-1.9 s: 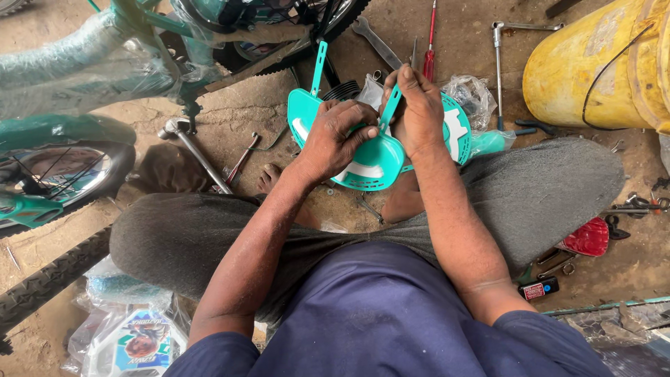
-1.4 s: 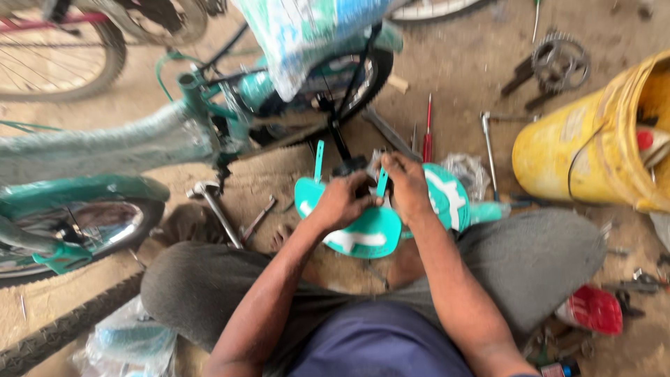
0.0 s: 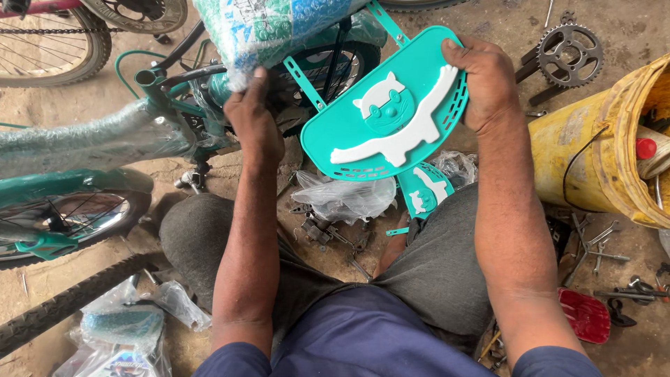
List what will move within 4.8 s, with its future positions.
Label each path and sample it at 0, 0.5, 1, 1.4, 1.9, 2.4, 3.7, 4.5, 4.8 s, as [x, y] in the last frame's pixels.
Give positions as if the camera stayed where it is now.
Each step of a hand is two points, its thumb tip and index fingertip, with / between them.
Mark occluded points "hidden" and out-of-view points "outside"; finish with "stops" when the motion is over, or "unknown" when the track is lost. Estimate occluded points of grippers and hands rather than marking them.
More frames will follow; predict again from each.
teal plastic guard with white cat figure: [387, 113] [387, 108] [395, 126] [391, 124] [395, 122] [386, 116] [370, 112] [376, 104] [373, 111]
left hand: [259, 72]/[273, 77] [267, 80]/[274, 78] [205, 30]/[189, 18] outside outside [306, 88]/[318, 90] [235, 38]/[221, 44] [240, 21]/[243, 34] [268, 71]/[254, 77]
right hand: [452, 40]/[433, 45] [456, 42]/[438, 37] [456, 60]/[438, 56] [455, 61]/[436, 60] [458, 56]/[438, 54] [451, 54]/[434, 52] [437, 64]/[425, 63] [445, 56]/[432, 49] [431, 61]/[422, 57]

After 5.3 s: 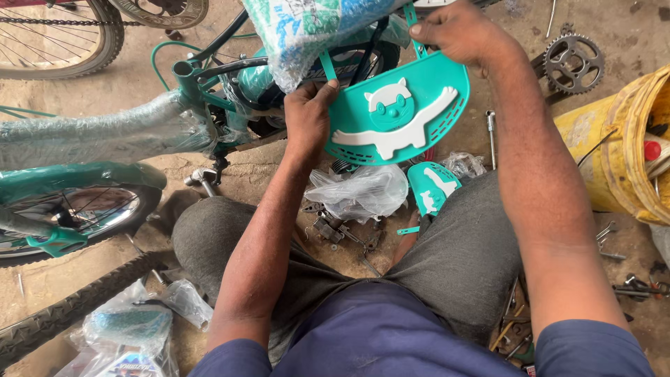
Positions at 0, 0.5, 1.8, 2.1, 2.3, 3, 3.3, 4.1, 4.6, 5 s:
teal plastic guard with white cat figure: [394, 113] [386, 114] [386, 104] [400, 104] [385, 100] [385, 106] [384, 102] [390, 106] [384, 114] [380, 111]
left hand: [334, 83]/[337, 98] [330, 72]/[333, 70] unknown
right hand: [414, 33]/[422, 44] [353, 78]/[369, 72] [423, 31]/[422, 23] [426, 29]/[426, 20] [419, 23]/[424, 39] outside outside outside [409, 15]/[411, 25] [423, 58]/[418, 58]

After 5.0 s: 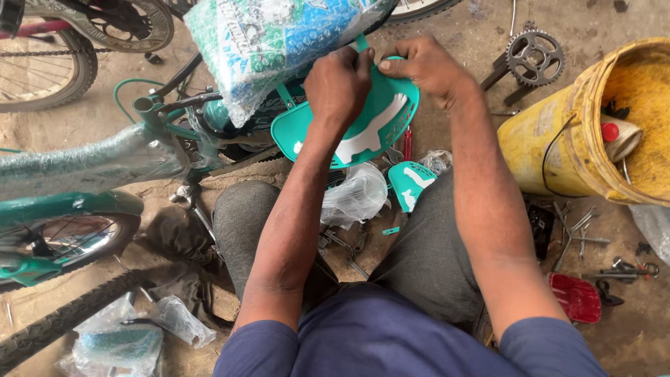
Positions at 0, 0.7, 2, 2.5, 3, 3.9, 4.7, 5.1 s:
teal plastic guard with white cat figure: [348, 117] [337, 107] [345, 109] [347, 110] [342, 115] [342, 117] [331, 115] [334, 117]
left hand: [369, 49]/[358, 65] [271, 107]/[261, 103] [264, 99]/[273, 99] [268, 101]/[274, 98] [270, 101]/[268, 95] [268, 102]/[264, 95] [267, 99]/[271, 99] [270, 100]/[273, 99]
right hand: [381, 64]/[377, 65] [379, 42]/[369, 48] [287, 128]/[288, 105] [294, 124]/[296, 105] [297, 120]/[300, 105] [322, 116]/[324, 107] [282, 197]/[281, 194] [286, 174]/[288, 170]

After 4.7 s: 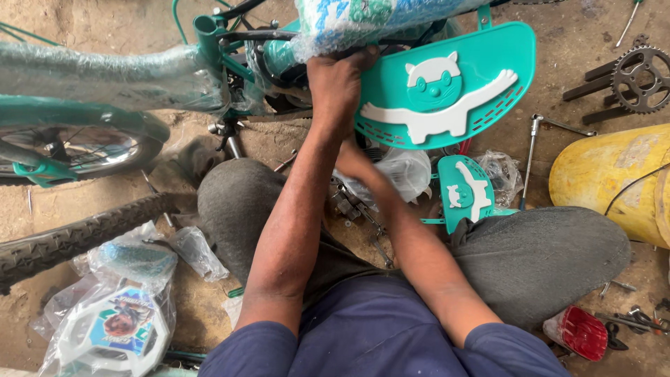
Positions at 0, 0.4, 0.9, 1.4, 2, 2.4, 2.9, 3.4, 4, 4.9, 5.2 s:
left hand: [373, 51]/[375, 52] [376, 52]/[378, 51] [375, 55]/[377, 52] [373, 55]/[376, 53] [372, 55]/[374, 52] [373, 56]/[374, 53] [371, 54]/[372, 49] [369, 53]/[371, 50] [368, 56]/[367, 50] [365, 56]/[362, 52] [367, 58]/[360, 48]
right hand: [329, 158]/[329, 154] [342, 135]/[346, 132] [349, 90]/[367, 62] [362, 85]/[373, 65] [356, 80]/[366, 59] [360, 83]/[372, 65] [373, 74]/[372, 48] unknown

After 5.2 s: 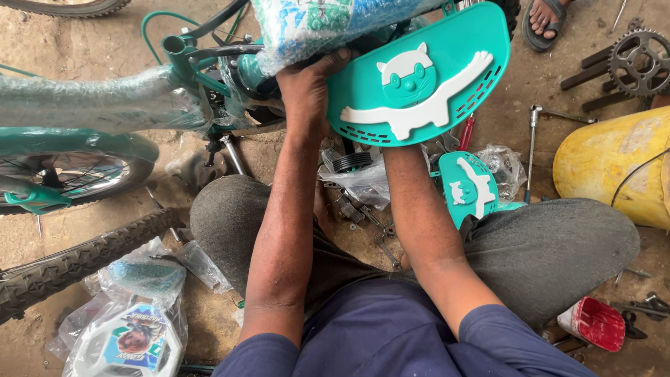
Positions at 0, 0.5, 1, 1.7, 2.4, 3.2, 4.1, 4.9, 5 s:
teal plastic guard with white cat figure: [412, 80] [416, 81] [417, 86] [412, 79] [413, 77] [411, 79] [415, 76] [394, 70] [386, 74]
left hand: [344, 55]/[337, 45] [342, 57]/[326, 43] [345, 58]/[332, 43] [340, 55]/[321, 39] [342, 55]/[328, 38] [341, 57]/[325, 42] [344, 60]/[333, 48] [420, 35]/[401, 18] [424, 17]/[404, 18]

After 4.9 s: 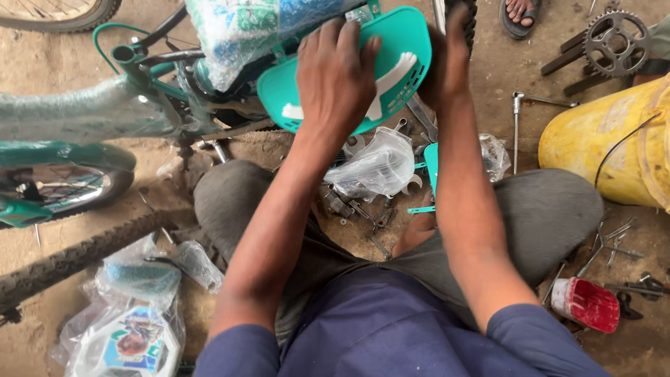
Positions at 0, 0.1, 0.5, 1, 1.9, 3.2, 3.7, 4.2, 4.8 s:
teal plastic guard with white cat figure: [345, 75] [342, 79] [339, 83] [338, 92] [347, 80] [334, 88] stops
left hand: [364, 41]/[345, 27] [368, 24]/[352, 26] [371, 13]/[354, 29] [374, 17]/[358, 32] [376, 26]/[368, 33] [363, 20]/[355, 30] stops
right hand: [416, 43]/[407, 50] [405, 24]/[399, 22] outside [361, 5]/[363, 9] [376, 29]/[370, 22] [371, 85]/[362, 78] [362, 29]/[348, 18] [364, 27]/[349, 15] [363, 28]/[340, 18]

